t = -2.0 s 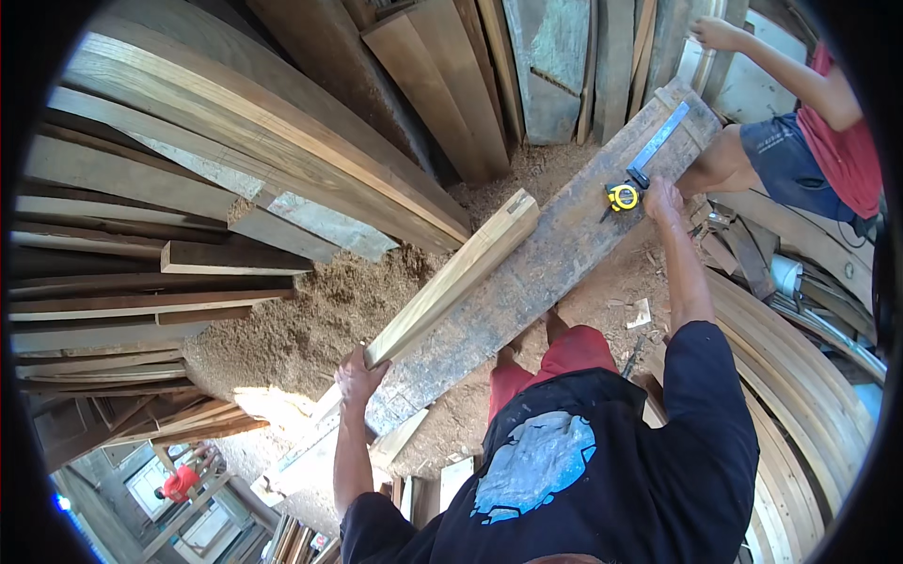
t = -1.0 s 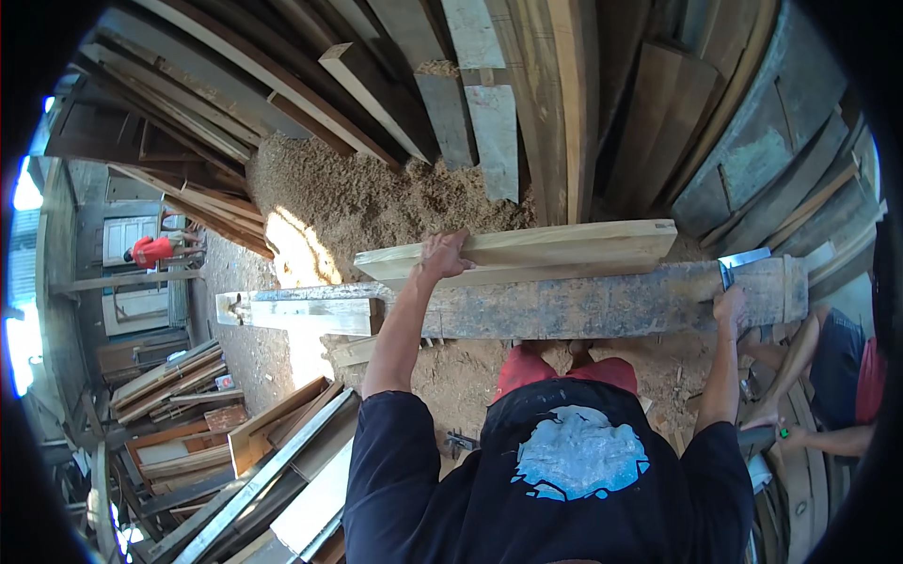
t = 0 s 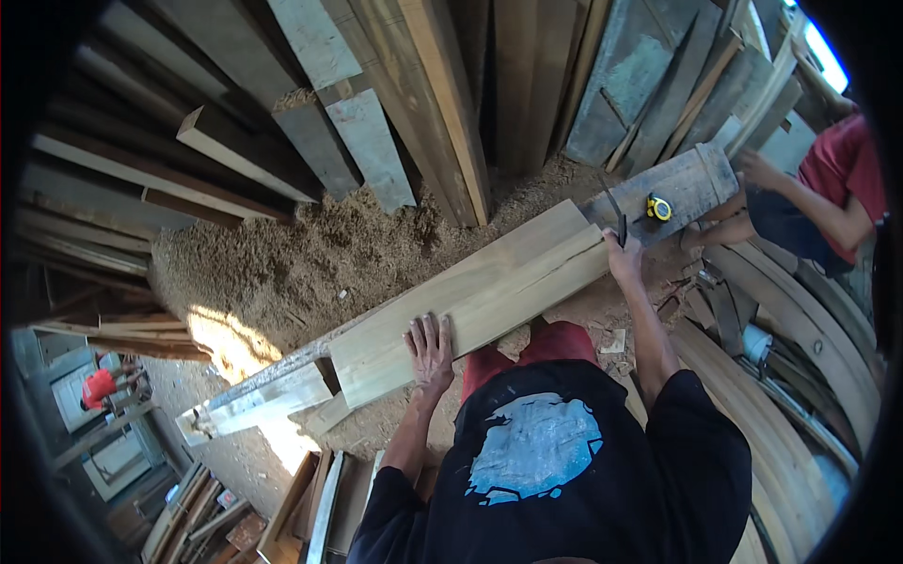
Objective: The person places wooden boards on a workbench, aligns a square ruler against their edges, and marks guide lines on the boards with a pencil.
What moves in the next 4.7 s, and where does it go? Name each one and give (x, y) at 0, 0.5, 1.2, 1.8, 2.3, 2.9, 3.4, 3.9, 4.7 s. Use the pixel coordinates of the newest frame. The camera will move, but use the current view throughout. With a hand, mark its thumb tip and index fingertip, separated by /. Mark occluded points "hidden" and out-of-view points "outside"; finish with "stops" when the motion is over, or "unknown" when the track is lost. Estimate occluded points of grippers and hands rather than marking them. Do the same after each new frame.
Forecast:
pale wooden board: (473, 300) (471, 286) (479, 282) (488, 280) stops
metal try square with black handle: (617, 214) (639, 260) (579, 289) (532, 274) (551, 247) (560, 244) stops
black pencil: hidden (647, 281) (593, 299) (555, 311) (568, 292) (577, 289) (578, 289) (625, 283) (610, 264)
left hand: (443, 353)/(445, 318) (466, 349)/(461, 308) (510, 312)/(521, 273) (526, 322)/(523, 275) (550, 301)/(567, 264) (557, 298)/(576, 261) (557, 298)/(573, 260) (562, 300)/(575, 261) (564, 305)/(576, 266)
right hand: (609, 227)/(611, 236) (637, 275)/(637, 276) (595, 322)/(588, 323) (546, 310)/(545, 313) (557, 288)/(555, 290) (566, 284)/(563, 286) (568, 284)/(564, 285) (626, 273)/(624, 271) (607, 265)/(605, 263)

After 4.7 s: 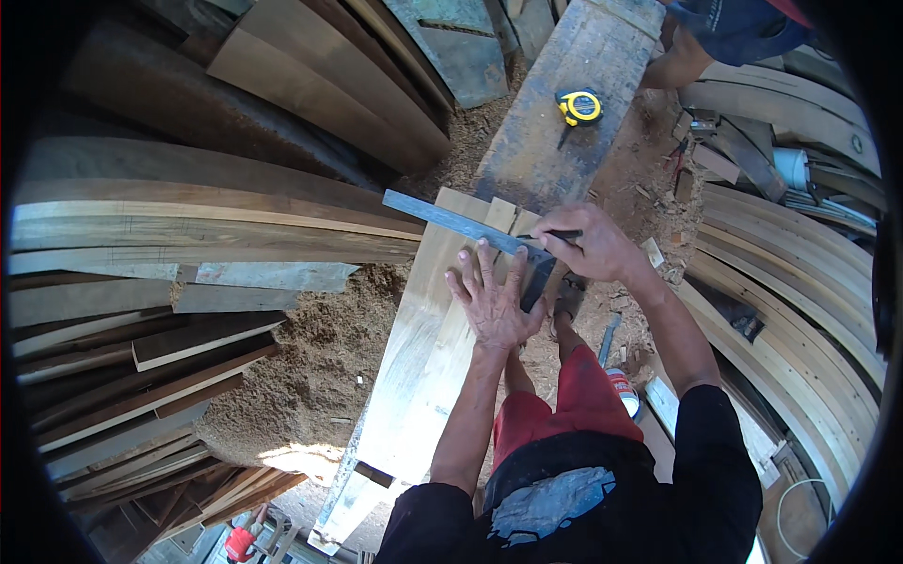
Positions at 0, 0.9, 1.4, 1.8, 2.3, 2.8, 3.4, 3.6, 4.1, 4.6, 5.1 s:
metal try square with black handle: (487, 235) (472, 247) (472, 280) (472, 283) (526, 265) (472, 276) (475, 268) stops
black pencil: (550, 234) (528, 233) (584, 242) (530, 311) (586, 301) (525, 302) (530, 298) (530, 297) (531, 296) (529, 297) (559, 292)
left hand: (539, 300)/(521, 250) (526, 319)/(520, 280) (512, 341)/(503, 310) (513, 343)/(497, 311) (495, 333)/(464, 301) (509, 326)/(488, 278) (510, 316)/(495, 274) (511, 315)/(497, 273) stops
right hand: (545, 240)/(543, 236) (521, 234)/(519, 226) (572, 228)/(570, 227) (511, 319)/(512, 315) (567, 306)/(567, 301) (511, 306)/(516, 305) (514, 299)/(514, 297) (515, 298)/(516, 299) (514, 298)/(515, 296) (514, 298)/(513, 295) (544, 292)/(542, 294)

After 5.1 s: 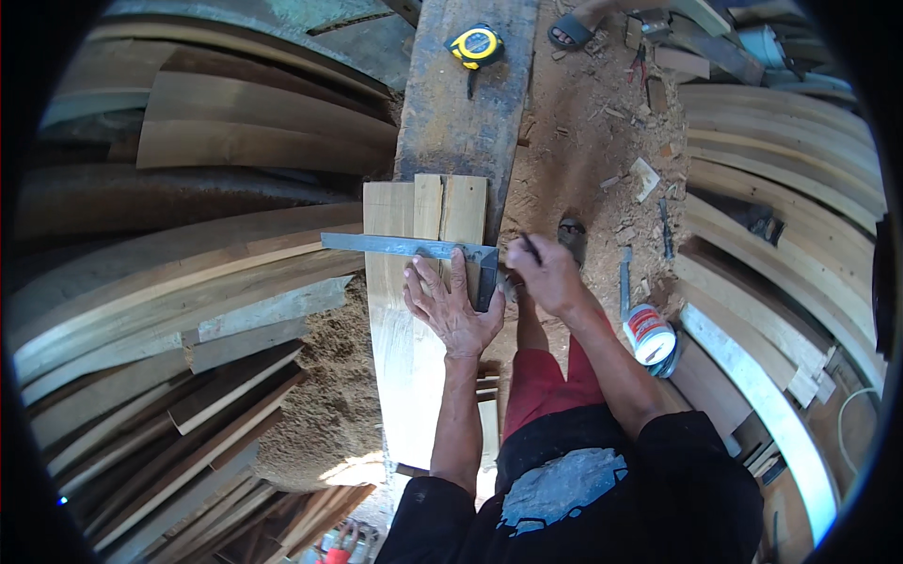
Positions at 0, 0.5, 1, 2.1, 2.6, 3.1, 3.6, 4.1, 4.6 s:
metal try square with black handle: (432, 248) (434, 246) (419, 238) (437, 239) (418, 237) (434, 242) (433, 270) (434, 254) (434, 253)
black pencil: (531, 248) (582, 220) (438, 227) (487, 224) (439, 225) (530, 238) (514, 273) (516, 257) (516, 254)
left hand: (496, 288)/(457, 249) (507, 287)/(465, 248) (511, 286)/(470, 248) (515, 285)/(472, 243) (516, 286)/(473, 245) (508, 285)/(467, 243) (499, 307)/(464, 271) (500, 292)/(466, 253) (498, 290)/(466, 251)
right hand: (513, 254)/(514, 256) (571, 217)/(560, 209) (432, 234)/(422, 222) (479, 234)/(469, 227) (429, 237)/(418, 229) (522, 244)/(524, 237) (495, 280)/(495, 282) (496, 262)/(495, 266) (495, 260)/(495, 265)

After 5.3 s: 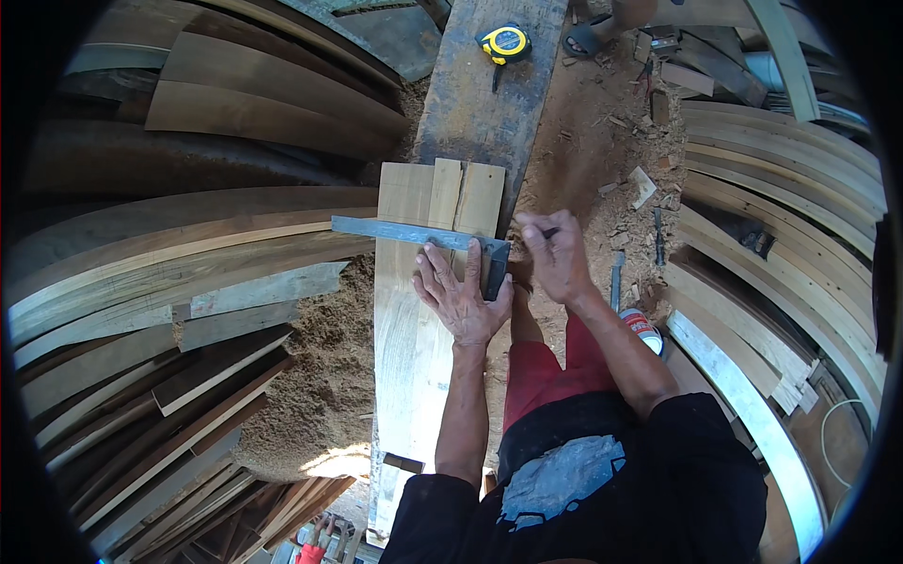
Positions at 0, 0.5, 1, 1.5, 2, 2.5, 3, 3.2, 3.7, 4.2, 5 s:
pale wooden board: (426, 307) (426, 307) (426, 307) (426, 307) (436, 325) (387, 313) (407, 288) (442, 294) stops
metal try square with black handle: (442, 238) (438, 236) (441, 237) (502, 178) (722, 138) (621, 200) (533, 227) (523, 232) (431, 245) (445, 207) (454, 188)
black pencil: (546, 234) (518, 232) (525, 235) (569, 210) (709, 205) (623, 191) (533, 220) (511, 233) (454, 269) (476, 204) (482, 198)
left hand: (506, 278)/(475, 238) (508, 277)/(477, 238) (508, 278)/(477, 238) (479, 339)/(434, 316) (469, 365)/(440, 330) (368, 359)/(347, 349) (364, 294)/(360, 294) (407, 305)/(398, 299) (410, 277)/(401, 254) (451, 252)/(424, 209) (480, 252)/(453, 191)
right hand: (527, 231)/(522, 220) (502, 238)/(498, 229) (511, 240)/(514, 231) (565, 200)/(556, 213) (710, 177)/(703, 184) (598, 193)/(600, 208) (517, 226)/(516, 236) (514, 242)/(511, 248) (443, 275)/(434, 264) (474, 216)/(468, 193) (487, 208)/(471, 184)

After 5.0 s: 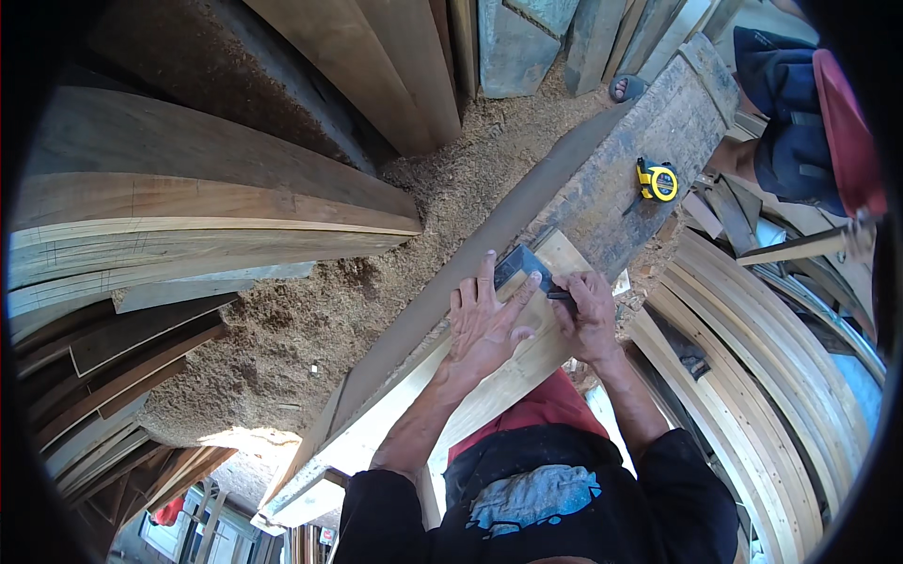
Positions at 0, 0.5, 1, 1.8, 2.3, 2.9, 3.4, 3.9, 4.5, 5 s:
metal try square with black handle: (536, 269) (536, 268) (545, 279) (552, 290) (517, 302) (520, 293) (522, 293) (530, 301) stops
black pencil: (560, 295) (562, 292) (590, 279) (627, 330) (542, 319) (538, 318) (541, 315) (582, 315) (578, 324) (587, 341)
left hand: (528, 334)/(541, 277) (530, 334)/(542, 277) (528, 334)/(540, 277) (523, 329)/(536, 275) (505, 360)/(515, 310) (509, 355)/(525, 305) (509, 356)/(524, 308) (511, 353)/(525, 305) (506, 351)/(524, 301) (504, 349)/(520, 300)
right hand: (557, 303)/(559, 279) (560, 300)/(560, 280) (587, 280)/(580, 267) (621, 329)/(619, 329) (538, 329)/(539, 306) (538, 325)/(538, 300) (540, 326)/(537, 303) (566, 308)/(570, 292) (568, 322)/(565, 309) (581, 342)/(575, 331)

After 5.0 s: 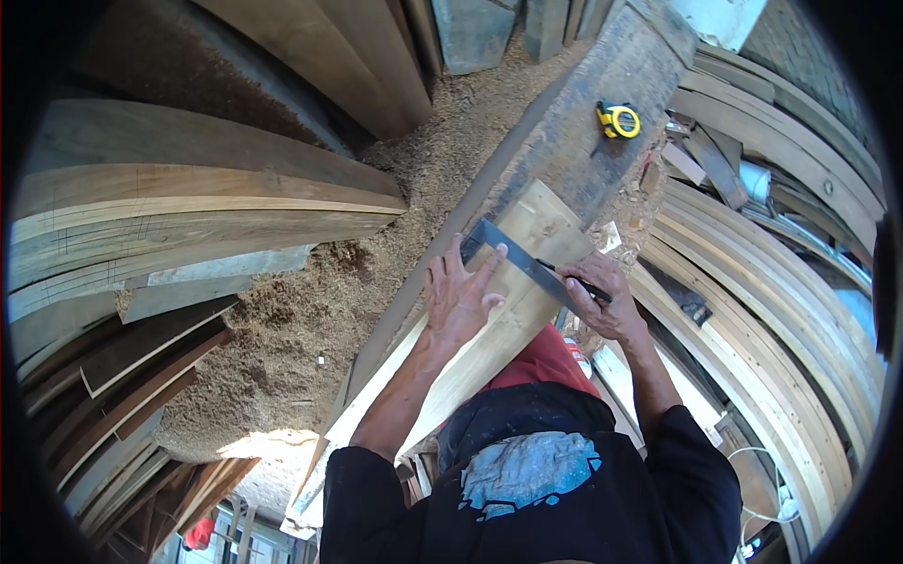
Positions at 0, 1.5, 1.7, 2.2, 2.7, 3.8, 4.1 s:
metal try square with black handle: (519, 258) (496, 252) (501, 247) (501, 246) (513, 258) (476, 299) (510, 269)
black pencil: (576, 281) (525, 275) (530, 274) (531, 271) (557, 256) (570, 349) (567, 319)
left hand: (497, 303)/(506, 252) (493, 309)/(499, 258) (496, 308)/(504, 255) (497, 309)/(505, 255) (496, 309)/(505, 255) (470, 327)/(469, 299) (554, 353)/(548, 316)
right hand: (569, 282)/(562, 272) (523, 286)/(523, 259) (522, 285)/(524, 258) (529, 279)/(527, 257) (547, 253)/(545, 240) (541, 360)/(544, 332) (547, 325)/(539, 320)

